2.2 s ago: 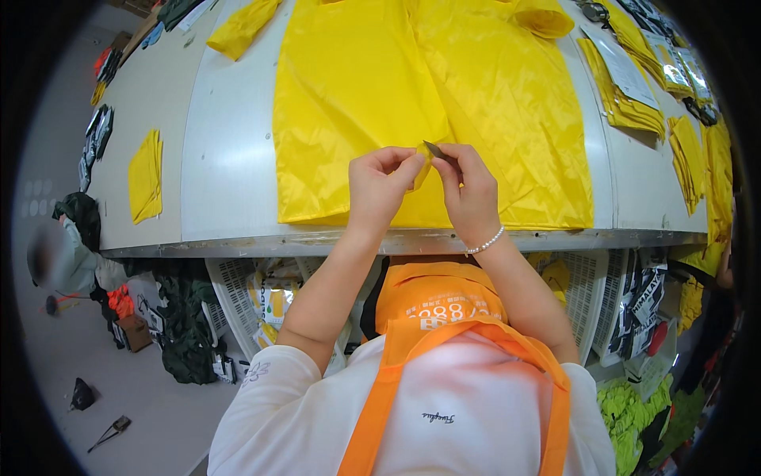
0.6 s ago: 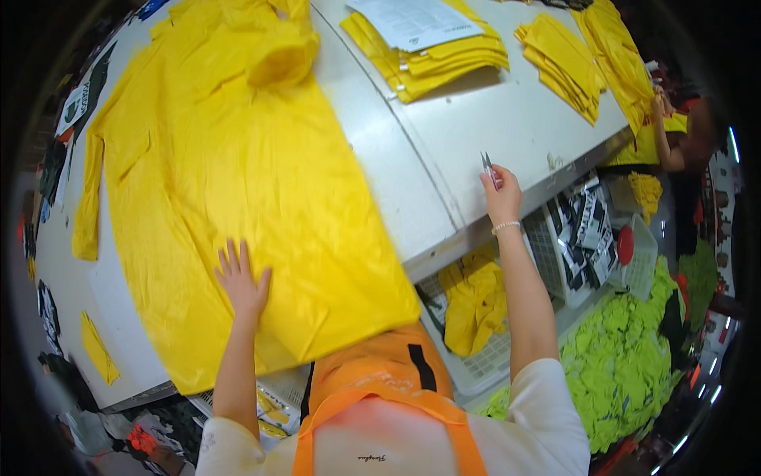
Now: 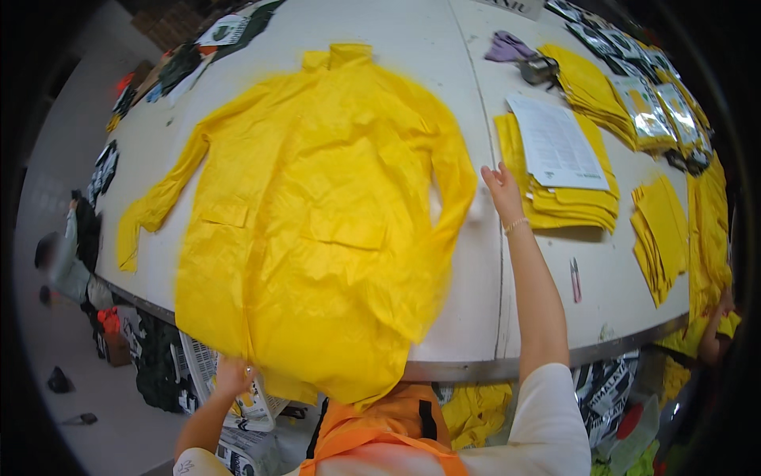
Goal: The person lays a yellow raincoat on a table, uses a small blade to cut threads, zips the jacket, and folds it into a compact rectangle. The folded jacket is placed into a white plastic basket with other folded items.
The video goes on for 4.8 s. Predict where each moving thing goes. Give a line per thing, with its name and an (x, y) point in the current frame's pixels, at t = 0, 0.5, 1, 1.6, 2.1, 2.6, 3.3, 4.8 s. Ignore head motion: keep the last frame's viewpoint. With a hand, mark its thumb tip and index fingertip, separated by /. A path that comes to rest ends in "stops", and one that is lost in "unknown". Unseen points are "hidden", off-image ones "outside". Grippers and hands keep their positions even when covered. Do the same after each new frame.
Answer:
yellow raincoat: (315, 220) (221, 287) (266, 466) (200, 462) (202, 266) (196, 234) (186, 235) (318, 220)
left hand: (258, 373)/(251, 365) (271, 285)/(283, 264) outside (133, 399)/(144, 397) (177, 359)/(181, 355) (180, 277)/(168, 268) (131, 255)/(137, 261) (362, 190)/(356, 195)
right hand: (482, 178)/(489, 168) (364, 255)/(355, 250) (469, 425)/(482, 413) unknown

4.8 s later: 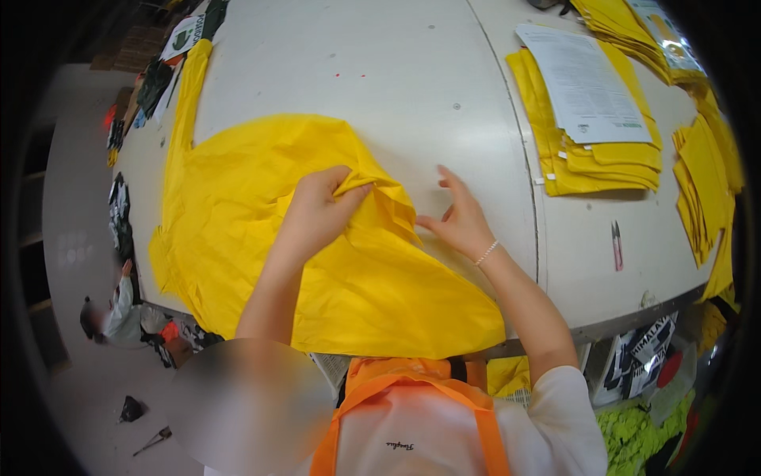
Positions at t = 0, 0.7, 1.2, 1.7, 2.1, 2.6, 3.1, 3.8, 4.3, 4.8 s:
yellow raincoat: (321, 244) (308, 222) (384, 197) (384, 196) (370, 201) (349, 201) (340, 212) (257, 264) (291, 239) (306, 242)
left hand: (365, 189)/(361, 194) (424, 185)/(403, 206) (355, 116)/(380, 132) (292, 119)/(342, 113) (357, 162)/(360, 152) (361, 178)/(338, 155) (258, 277)/(239, 268) (222, 320)/(223, 326) (226, 330)/(235, 322) (219, 337)/(229, 331)
right hand: (423, 214)/(436, 179) (433, 79)/(438, 59) (496, 172)/(510, 160) (457, 133)/(468, 128) (498, 113)/(510, 99) (520, 54)/(523, 59) (554, 298)/(575, 277) (391, 313)/(390, 289) (385, 312)/(389, 288) (447, 362)/(447, 345)

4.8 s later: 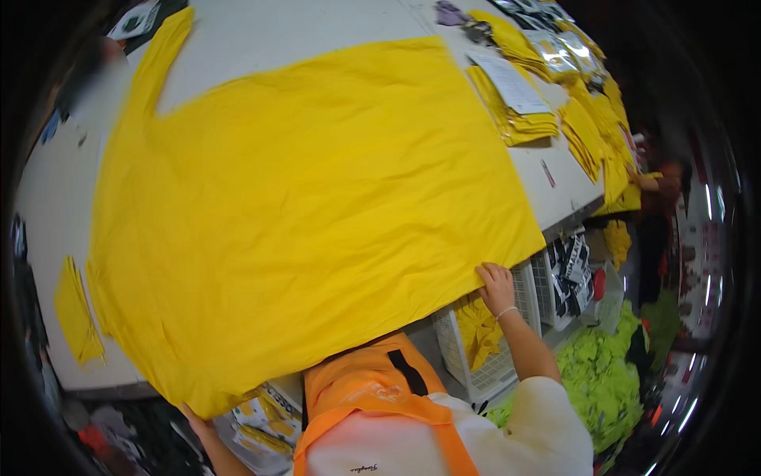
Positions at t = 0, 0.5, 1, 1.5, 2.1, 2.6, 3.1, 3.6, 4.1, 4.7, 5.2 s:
yellow raincoat: (309, 220) (211, 214) (214, 215) (257, 206) (239, 214) (238, 197) (216, 185) (256, 188) (256, 174) (245, 236) (201, 260)
left hand: (178, 403)/(185, 393) (66, 302)/(74, 295) (127, 320)/(122, 323) (126, 327)/(126, 331) (125, 322)/(124, 325) (156, 275)/(145, 248) (167, 242)/(148, 214) (129, 167)/(109, 156) (80, 279)/(73, 272) (130, 316)/(121, 308) (159, 326)/(152, 320)
right hand: (482, 291)/(481, 271) (496, 144)/(493, 137) (401, 206)/(394, 180) (239, 363)/(247, 357) (278, 263)/(294, 252) (388, 177)/(404, 179) (368, 153)/(364, 127) (375, 79)/(365, 73) (473, 124)/(450, 99) (482, 208)/(457, 183) (393, 191)/(380, 166)

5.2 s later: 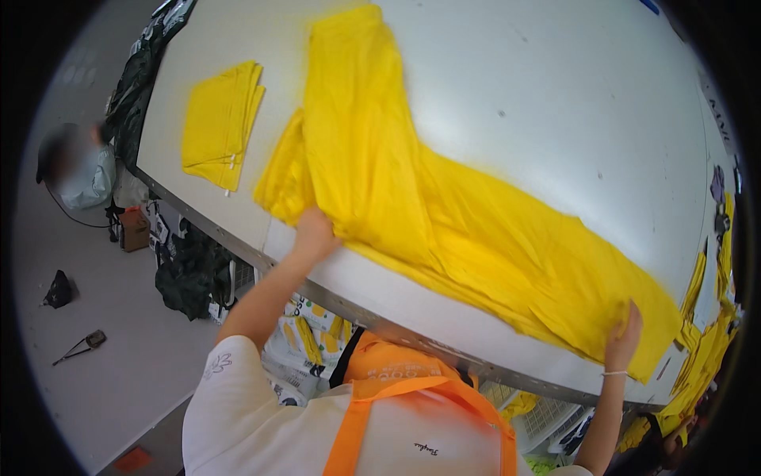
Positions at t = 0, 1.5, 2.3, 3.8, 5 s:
yellow raincoat: (458, 226) (472, 264) (554, 283) (397, 170) (433, 219)
left hand: (337, 230)/(334, 218) (315, 132)/(312, 125) (422, 213)/(419, 167) (538, 278)/(534, 245) (498, 314)/(485, 297)

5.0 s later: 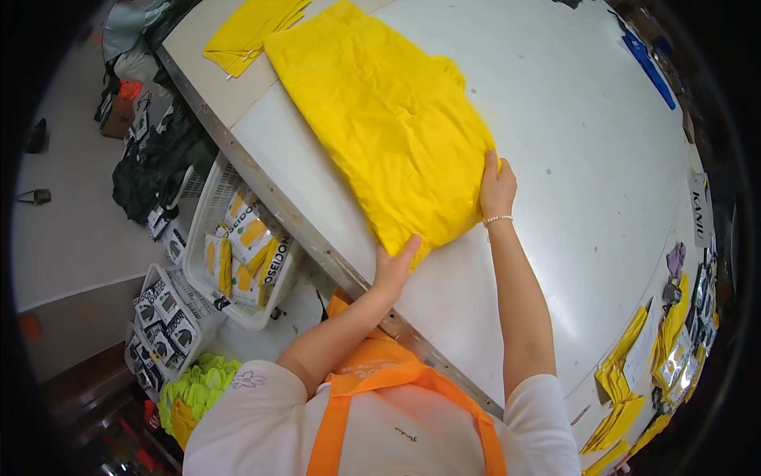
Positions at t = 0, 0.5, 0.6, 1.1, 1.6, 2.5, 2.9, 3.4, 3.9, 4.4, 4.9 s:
yellow raincoat: (386, 131) (385, 134) (376, 126) (347, 118) (340, 104) (328, 92) (331, 90) (324, 67) (368, 103) (372, 109) (375, 102)
left hand: (417, 241)/(409, 229) (395, 236)/(406, 237) (394, 235)/(407, 243) (374, 221)/(384, 228) (299, 129)/(284, 113) (277, 106)/(253, 99) (280, 81)/(273, 79) (262, 69)/(277, 59) (297, 94)/(308, 103) (306, 97)/(315, 106) (310, 104)/(292, 92)
right hand: (492, 151)/(488, 169) (421, 96)/(438, 106) (416, 91)/(413, 96) (405, 74)/(401, 100) (410, 82)/(423, 103) (373, 50)/(383, 34) (360, 32)/(369, 37) (375, 15)/(370, 6) (389, 29)/(410, 48) (410, 50)/(430, 71) (420, 57)/(434, 64)

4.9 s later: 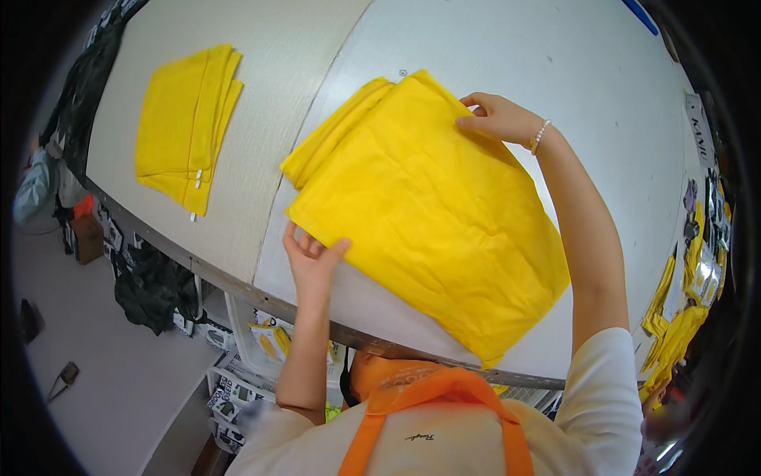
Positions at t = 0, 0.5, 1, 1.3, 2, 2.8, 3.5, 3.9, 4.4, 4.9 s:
yellow raincoat: (428, 208) (421, 206) (457, 242) (449, 242) (461, 253) (468, 247) (459, 247) (453, 246) (466, 261) (470, 249)
left hand: (344, 238)/(301, 218) (316, 217)/(283, 201) (357, 238)/(330, 202) (451, 232)/(449, 185) (477, 238)/(486, 197) (464, 252)/(466, 213) (479, 253)/(478, 214) (487, 258)/(487, 221) (467, 260)/(483, 245) (455, 258)/(469, 251)
right hand: (459, 119)/(465, 109) (453, 116)/(459, 74) (379, 176)/(374, 131) (578, 216)/(576, 214) (539, 296)/(555, 277) (491, 314)/(501, 316) (546, 277)/(554, 267) (554, 296)/(564, 276) (464, 195)/(485, 174) (531, 251)/(535, 251)

